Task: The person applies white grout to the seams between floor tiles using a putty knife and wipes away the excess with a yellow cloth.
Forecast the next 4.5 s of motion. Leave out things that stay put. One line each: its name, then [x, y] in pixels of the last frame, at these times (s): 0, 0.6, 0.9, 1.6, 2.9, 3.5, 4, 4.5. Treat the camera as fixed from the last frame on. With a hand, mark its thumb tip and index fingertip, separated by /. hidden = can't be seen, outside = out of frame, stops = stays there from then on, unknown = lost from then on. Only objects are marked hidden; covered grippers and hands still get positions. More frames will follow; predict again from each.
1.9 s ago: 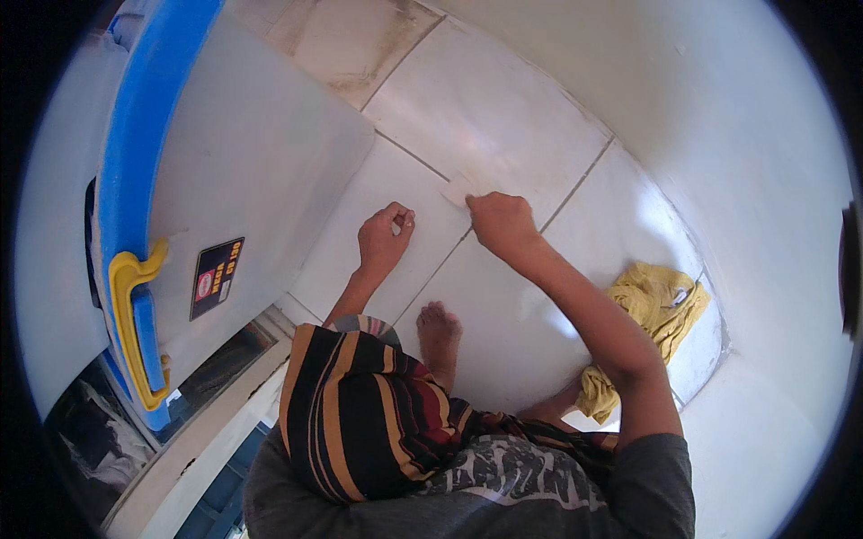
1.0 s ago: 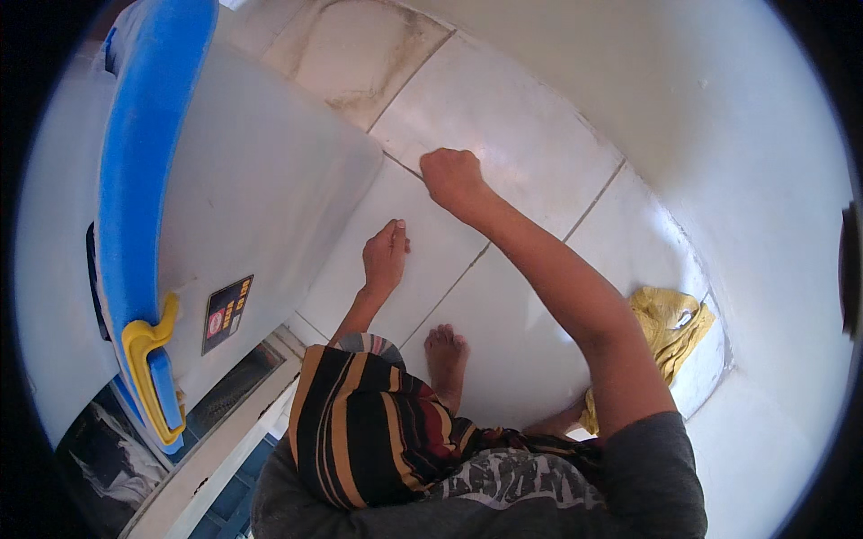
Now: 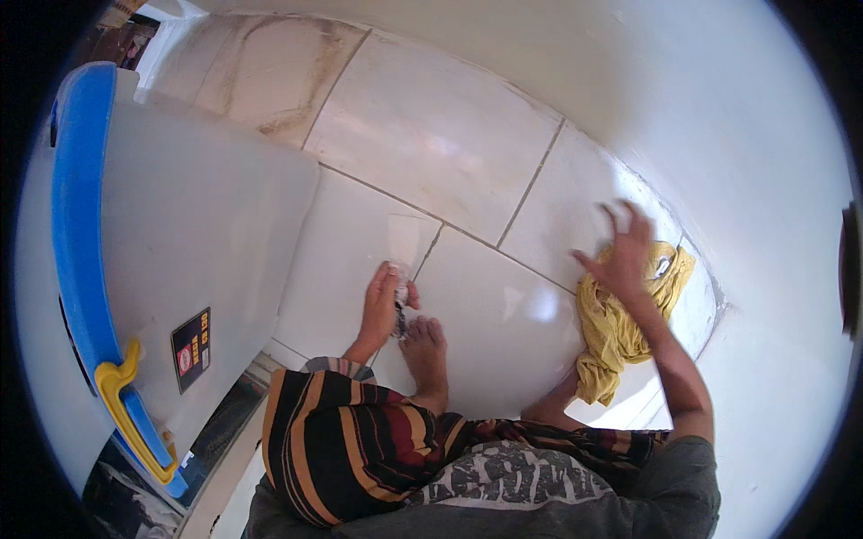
putty knife with black handle: [401, 268] [301, 261] [289, 332] [310, 380] [380, 257] [358, 257] [369, 257] [357, 266]
yellow cloth: [620, 323] [488, 377] [419, 289] [425, 212] [599, 303] [579, 301] [497, 331] [627, 346]
left hand: [393, 266]/[407, 274] [309, 259]/[319, 259] [287, 334]/[296, 332] [304, 386]/[312, 383] [381, 258]/[379, 270] [352, 255]/[353, 267] [365, 261]/[367, 269] [352, 273]/[354, 278]
right hand: [577, 259]/[601, 212] [480, 368]/[464, 333] [354, 250]/[340, 241] [376, 138]/[382, 105] [623, 251]/[644, 246] [620, 243]/[650, 241] [425, 315]/[432, 284] [663, 289]/[675, 285]

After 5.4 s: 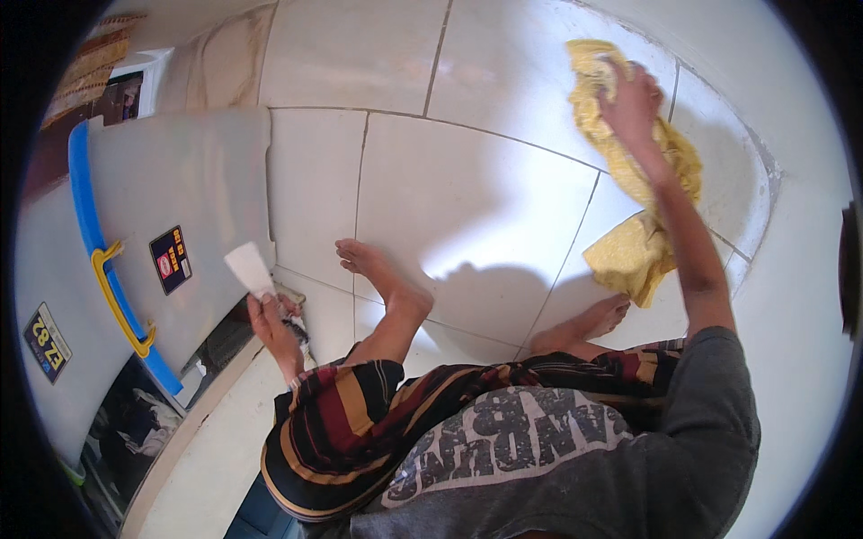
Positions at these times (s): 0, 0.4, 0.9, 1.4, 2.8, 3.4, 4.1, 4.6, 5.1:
putty knife with black handle: [264, 291] [409, 238] [474, 278] [471, 229] [443, 263] [429, 249] [363, 210] [374, 214] [374, 218]
yellow cloth: [641, 175] [662, 162] stops
left hand: [266, 291]/[273, 286] [399, 255]/[398, 226] [400, 208]/[420, 187] [388, 138]/[398, 124] [268, 143]/[290, 150] [268, 173]/[289, 169] [268, 172]/[288, 164] [279, 168]/[301, 162] [281, 173]/[302, 166]
right hand: [601, 87]/[611, 55] [413, 245]/[434, 201] [460, 278]/[474, 247] [461, 240]/[473, 210] [437, 268]/[434, 237] [426, 265]/[421, 236] [362, 225]/[355, 198] [369, 235]/[362, 205] [373, 244]/[367, 216]

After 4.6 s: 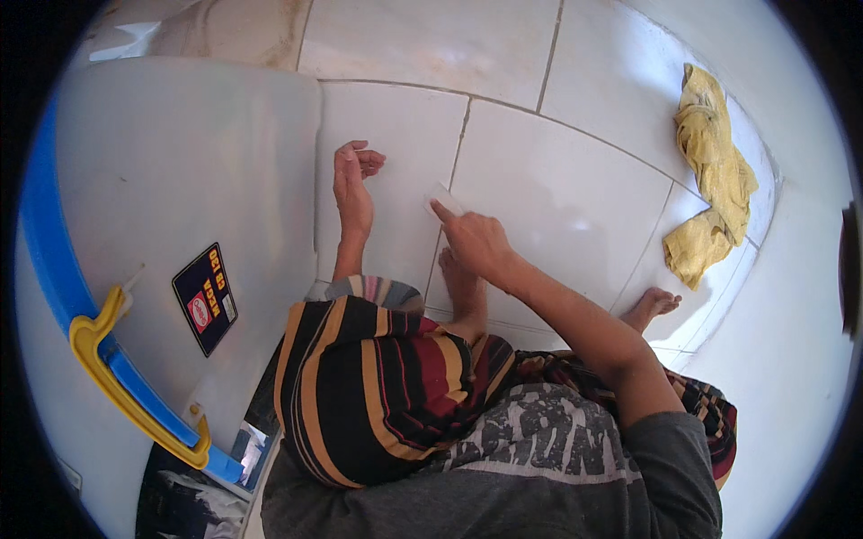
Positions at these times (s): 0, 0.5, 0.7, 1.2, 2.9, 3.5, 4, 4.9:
putty knife with black handle: [450, 209] [449, 213] [438, 206] [441, 202] [393, 242] [372, 230] [389, 238] [398, 218]
left hand: [346, 148]/[366, 144] [347, 154]/[367, 149] [345, 150]/[365, 145] [346, 145]/[365, 139] [325, 254]/[333, 234] [326, 246]/[334, 226] [322, 251]/[332, 232] [395, 220]/[416, 216]
right hand: [446, 232]/[436, 199] [450, 243]/[439, 211] [441, 230]/[431, 199] [438, 226]/[429, 195] [399, 264]/[379, 237] [387, 258]/[369, 232] [391, 260]/[375, 232] [586, 116]/[602, 70]

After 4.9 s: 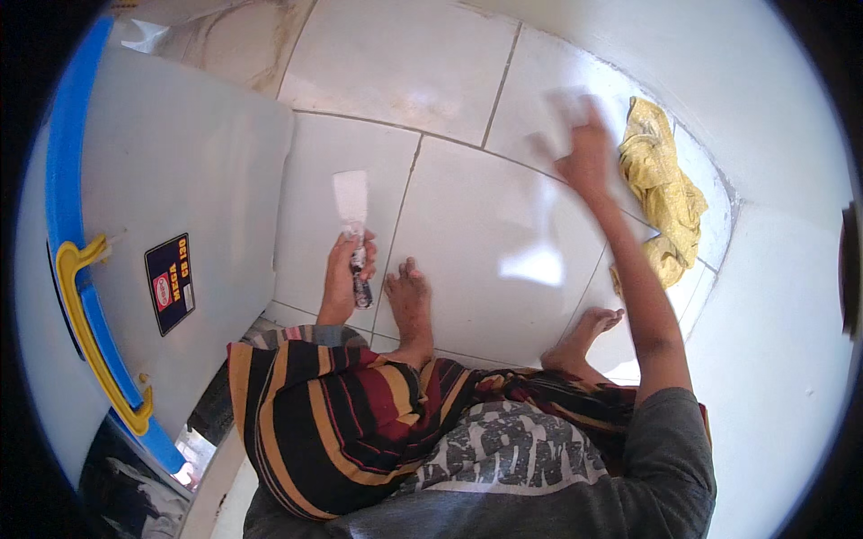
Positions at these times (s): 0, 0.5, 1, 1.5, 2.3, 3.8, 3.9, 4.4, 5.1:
putty knife with black handle: [355, 233] [285, 294] [279, 367] [275, 253] [467, 157] [412, 116] [414, 125] [484, 133] [502, 103]
yellow cloth: [663, 195] [633, 232] [428, 238] [545, 182] [619, 224] stops
left hand: [352, 235]/[372, 233] [295, 293]/[306, 287] [283, 366]/[289, 359] [275, 262]/[284, 257] [452, 197]/[458, 152] [406, 137]/[410, 121] [403, 140]/[411, 119] [468, 143]/[476, 128] [487, 109]/[498, 97]
right hand: [539, 147]/[556, 103] [605, 249]/[585, 212] [327, 285]/[306, 276] [559, 94]/[562, 73] [478, 185]/[479, 152] [433, 147]/[422, 123] [430, 146]/[421, 122] [489, 157]/[488, 136] [504, 114]/[507, 107]

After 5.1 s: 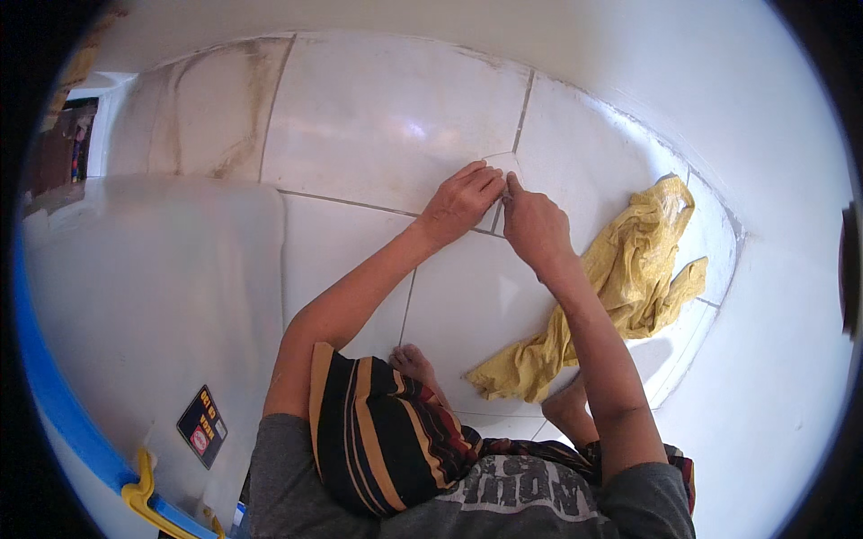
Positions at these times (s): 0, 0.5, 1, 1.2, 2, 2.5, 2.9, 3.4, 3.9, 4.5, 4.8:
putty knife with black handle: [506, 178] [508, 136] [453, 257] [417, 261] [330, 294] [329, 286] [331, 295] [372, 304] [407, 226] [432, 258] [376, 260]
yellow cloth: [634, 272] [634, 272] [634, 272] [610, 281] [431, 183] [434, 171] [607, 231] [611, 251] [669, 354] [554, 255] [656, 326]
left hand: [490, 186]/[501, 172] [492, 150]/[505, 135] [453, 236]/[474, 238] [420, 245]/[443, 249] [326, 284]/[348, 283] [319, 274]/[339, 272] [323, 280]/[335, 269] [364, 292]/[375, 281] [383, 220]/[399, 207] [446, 240]/[451, 228] [375, 246]/[390, 235]
right hand: [509, 193]/[511, 180] [509, 154]/[513, 138] [501, 250]/[526, 209] [633, 210]/[668, 193] [289, 195]/[276, 149] [337, 167]/[329, 146] [610, 176]/[632, 159] [574, 261]/[584, 243] [669, 304]/[688, 311] [514, 265]/[512, 249] [650, 305]/[658, 304]

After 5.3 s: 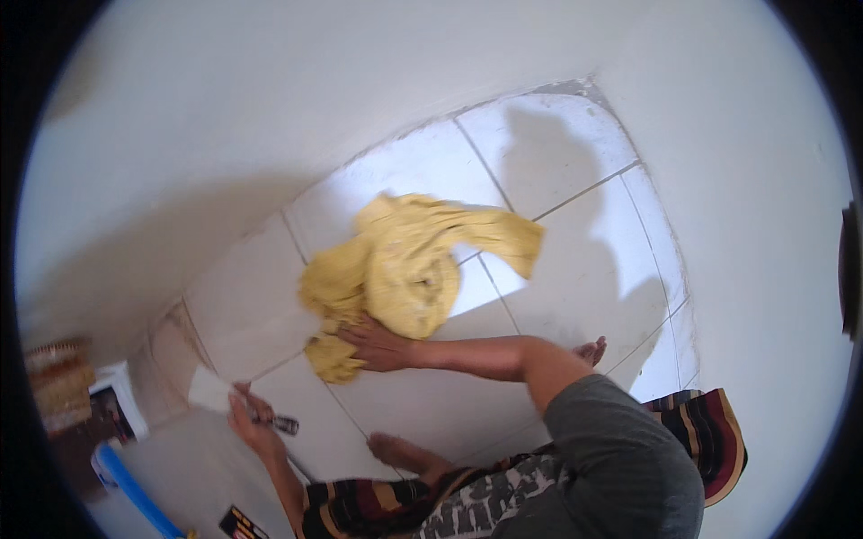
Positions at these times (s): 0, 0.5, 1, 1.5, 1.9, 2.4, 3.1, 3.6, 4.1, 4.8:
putty knife with black handle: [240, 403] [161, 508] [231, 253] [349, 167] [378, 165] [376, 167] [404, 157] [413, 165] [326, 67] [148, 194]
yellow cloth: [402, 267] [514, 142] [553, 148] [597, 168] [656, 272] [624, 217] [566, 168] [714, 361] [570, 234] [616, 264]
left hand: [223, 399]/[242, 391] [137, 494]/[152, 474] [244, 240]/[261, 256] [360, 159]/[363, 180] [394, 161]/[398, 179] [393, 163]/[396, 180] [410, 161]/[408, 180] [425, 160]/[423, 184] [331, 49]/[339, 81] [142, 150]/[176, 179]
right hand: [346, 356]/[330, 332] [447, 157]/[451, 141] [480, 155]/[486, 149] [563, 120]/[571, 119] [662, 232]/[671, 232] [569, 167]/[584, 160] [529, 86]/[540, 90] [721, 324]/[730, 326] [478, 264]/[492, 218] [614, 182]/[612, 178]

